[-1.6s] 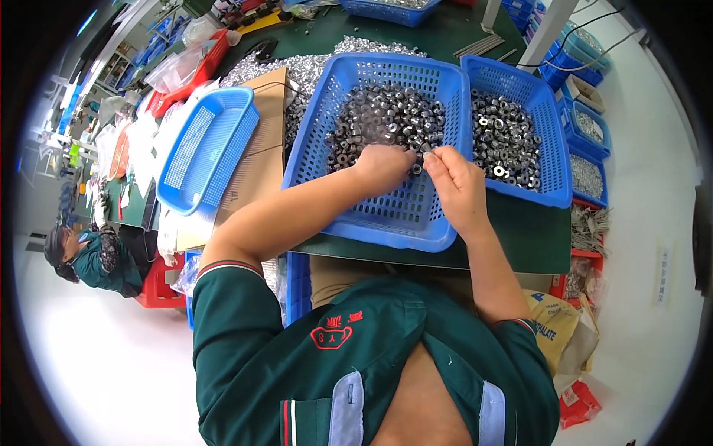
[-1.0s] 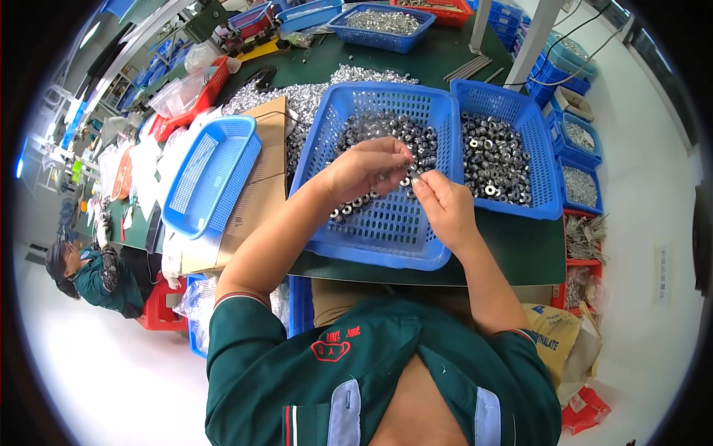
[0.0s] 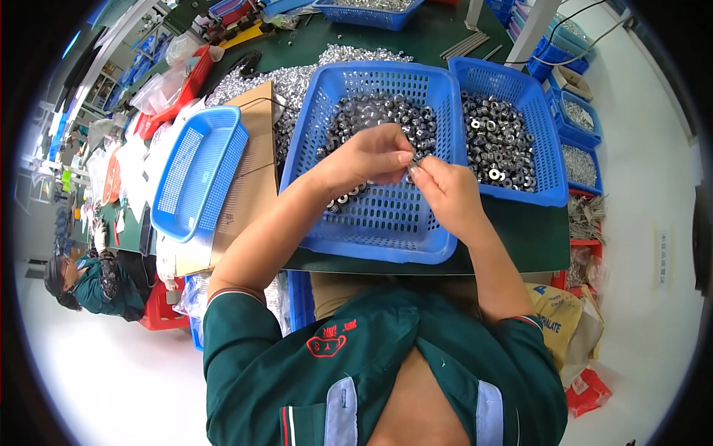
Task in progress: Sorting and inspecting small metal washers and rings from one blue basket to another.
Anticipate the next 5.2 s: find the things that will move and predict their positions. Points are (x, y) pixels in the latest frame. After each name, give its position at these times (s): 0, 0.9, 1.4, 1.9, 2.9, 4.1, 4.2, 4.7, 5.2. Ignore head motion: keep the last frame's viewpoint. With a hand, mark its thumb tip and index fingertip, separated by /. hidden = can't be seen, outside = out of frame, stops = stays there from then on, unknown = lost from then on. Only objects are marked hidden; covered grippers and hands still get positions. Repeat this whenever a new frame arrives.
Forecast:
handful of metal rings: (405, 163) (403, 179) (404, 149) (404, 156) (490, 102) hidden hidden hidden hidden
handful of metal rings: hidden hidden hidden hidden hidden (371, 175) (374, 173) (381, 176) (398, 143)
left hand: (409, 154)/(409, 156) (401, 187)/(403, 176) (406, 143)/(413, 145) (407, 148)/(402, 153) (493, 109)/(491, 101) (365, 190)/(371, 179) (367, 189)/(374, 180) (372, 191)/(376, 188) (398, 141)/(403, 139)
right hand: (413, 170)/(426, 182) (423, 164)/(426, 171) (422, 165)/(422, 167) (411, 172)/(423, 179) (391, 183)/(402, 186) (412, 176)/(420, 180) (412, 177)/(420, 180) (412, 177)/(421, 179) (415, 172)/(420, 174)

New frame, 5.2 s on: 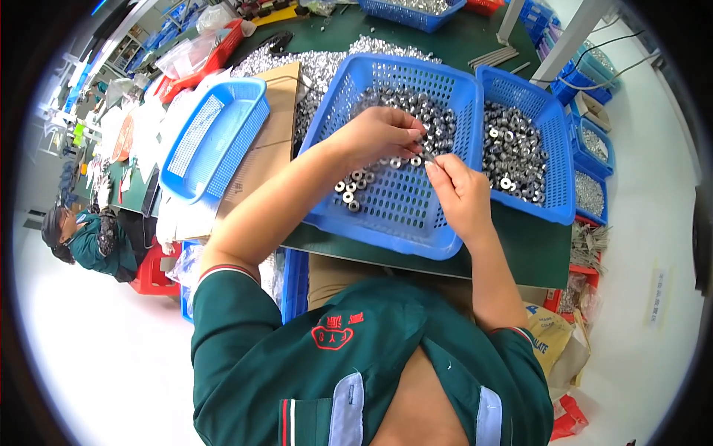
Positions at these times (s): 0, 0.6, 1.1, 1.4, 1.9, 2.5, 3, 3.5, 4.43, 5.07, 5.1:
small metal deburring tool: (427, 157) (426, 151) (416, 149) (418, 150) (407, 156) (420, 149) (419, 150) (419, 152) (432, 143) (426, 149) (427, 147)
handful of metal rings: (417, 138) (419, 143) (412, 144) (377, 159) (359, 195) (406, 179) (411, 144) (412, 146) (414, 168) (411, 139) (411, 138)
left hand: (418, 136)/(422, 136) (423, 136)/(424, 134) (415, 132)/(415, 138) (370, 174)/(378, 169) (351, 206)/(357, 199) (407, 195)/(407, 183) (414, 132)/(421, 139) (417, 141)/(409, 140) (425, 184)/(417, 178) (411, 127)/(423, 131) (412, 128)/(424, 132)
right hand: (430, 168)/(435, 172) (429, 159)/(435, 168) (421, 157)/(430, 167) (421, 157)/(431, 165) (413, 164)/(426, 173) (421, 157)/(427, 160) (422, 158)/(428, 166) (421, 161)/(431, 170) (437, 152)/(436, 160) (431, 157)/(434, 166) (431, 157)/(434, 166)

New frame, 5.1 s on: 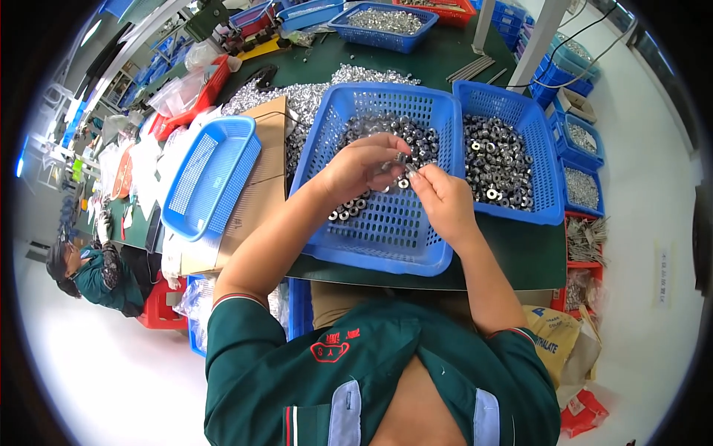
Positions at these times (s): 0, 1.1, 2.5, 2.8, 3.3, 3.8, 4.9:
handful of metal rings: hidden hidden hidden (349, 206) (396, 200) (360, 205) (385, 199)
left hand: (394, 151)/(406, 152) (405, 149)/(410, 151) (338, 216)/(345, 196) (342, 224)/(350, 200) (392, 213)/(399, 191) (353, 219)/(359, 206) (388, 216)/(388, 205)

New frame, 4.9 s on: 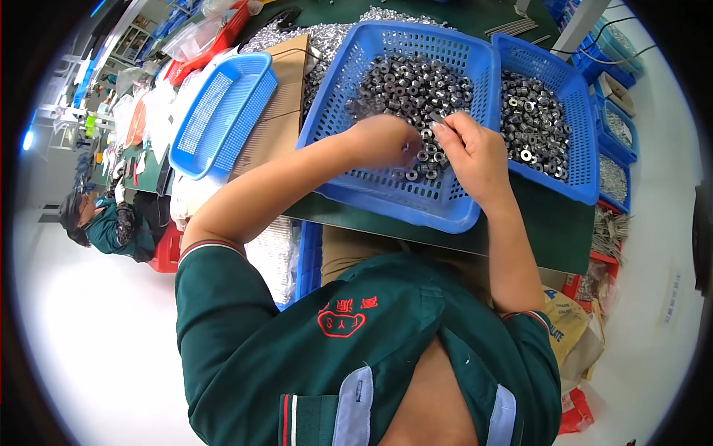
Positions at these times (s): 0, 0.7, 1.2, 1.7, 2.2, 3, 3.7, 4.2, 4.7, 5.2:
handful of metal rings: (409, 146) (429, 117) (424, 116) (425, 118) (428, 117) (404, 135) (429, 112) (425, 118) (425, 108) (410, 142)
left hand: (410, 165)/(411, 152) (429, 129)/(438, 116) (429, 104)/(436, 113) (424, 107)/(431, 109) (429, 106)/(435, 112) (400, 148)/(401, 136) (425, 102)/(438, 112) (427, 105)/(424, 120) (422, 98)/(434, 104) (409, 150)/(411, 144)

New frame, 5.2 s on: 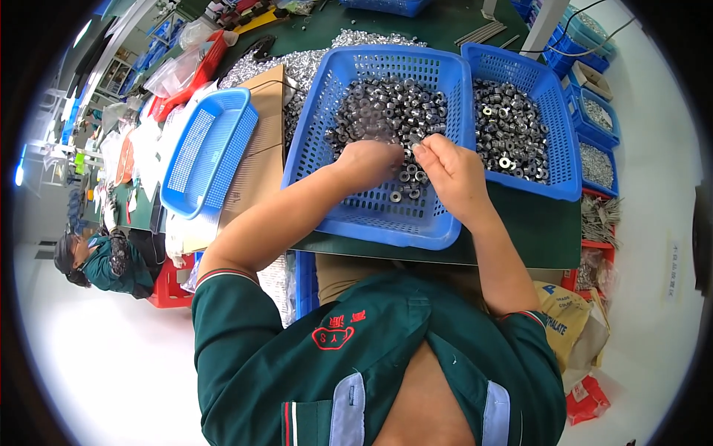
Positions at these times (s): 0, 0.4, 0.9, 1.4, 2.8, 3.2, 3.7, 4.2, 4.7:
small metal deburring tool: (416, 139) (414, 142) (414, 143) (412, 144) (415, 142) (413, 145) (411, 148) (406, 155) (401, 158)
handful of metal rings: (392, 163) (391, 164) (399, 139) (404, 143) (396, 183) (401, 158) (403, 148) (399, 152) (393, 156)
left hand: (392, 171)/(393, 165) (391, 173)/(386, 162) (395, 131)/(405, 131) (402, 136)/(408, 137) (395, 205)/(390, 188) (404, 168)/(406, 161) (402, 147)/(409, 143) (402, 142)/(404, 152) (398, 149)/(400, 152)
right hand: (418, 148)/(426, 158) (417, 150)/(428, 160) (417, 152)/(425, 155) (413, 157)/(426, 162) (416, 149)/(429, 161) (416, 152)/(428, 164) (413, 156)/(423, 160) (409, 163)/(423, 167) (402, 164)/(415, 169)

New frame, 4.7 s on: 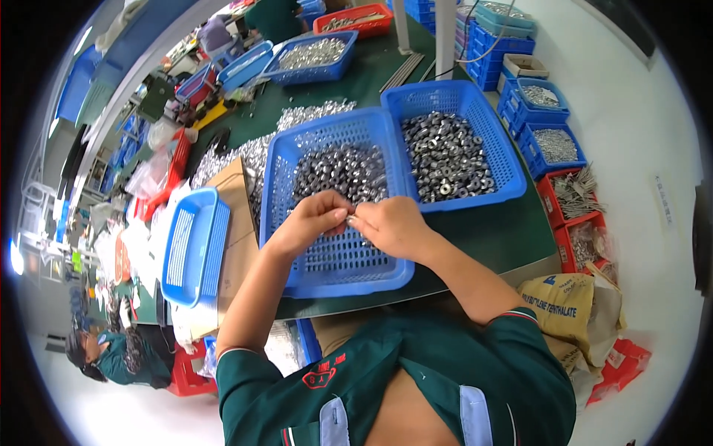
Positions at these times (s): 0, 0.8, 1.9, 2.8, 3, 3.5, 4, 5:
small metal deburring tool: (351, 217) hidden (367, 195) (366, 187) (362, 184) (352, 171) (352, 192) (357, 183)
handful of metal rings: (344, 217) (454, 121) hidden hidden hidden hidden hidden hidden
handful of metal rings: hidden hidden (377, 227) (342, 190) (335, 177) (338, 177) (343, 191) (370, 222)
left hand: (346, 211)/(350, 213) (450, 129)/(454, 122) (372, 246)/(380, 229) (353, 203)/(351, 193) (338, 174)/(341, 171) (331, 168)/(339, 181) (340, 180)/(339, 194) (369, 238)/(378, 224)
right hand: (353, 222)/(367, 222) (353, 225)/(359, 223) (368, 202)/(379, 207) (369, 193)/(376, 197) (365, 193)/(369, 191) (359, 178)/(361, 177) (356, 194)/(357, 187) (358, 189)/(382, 199)

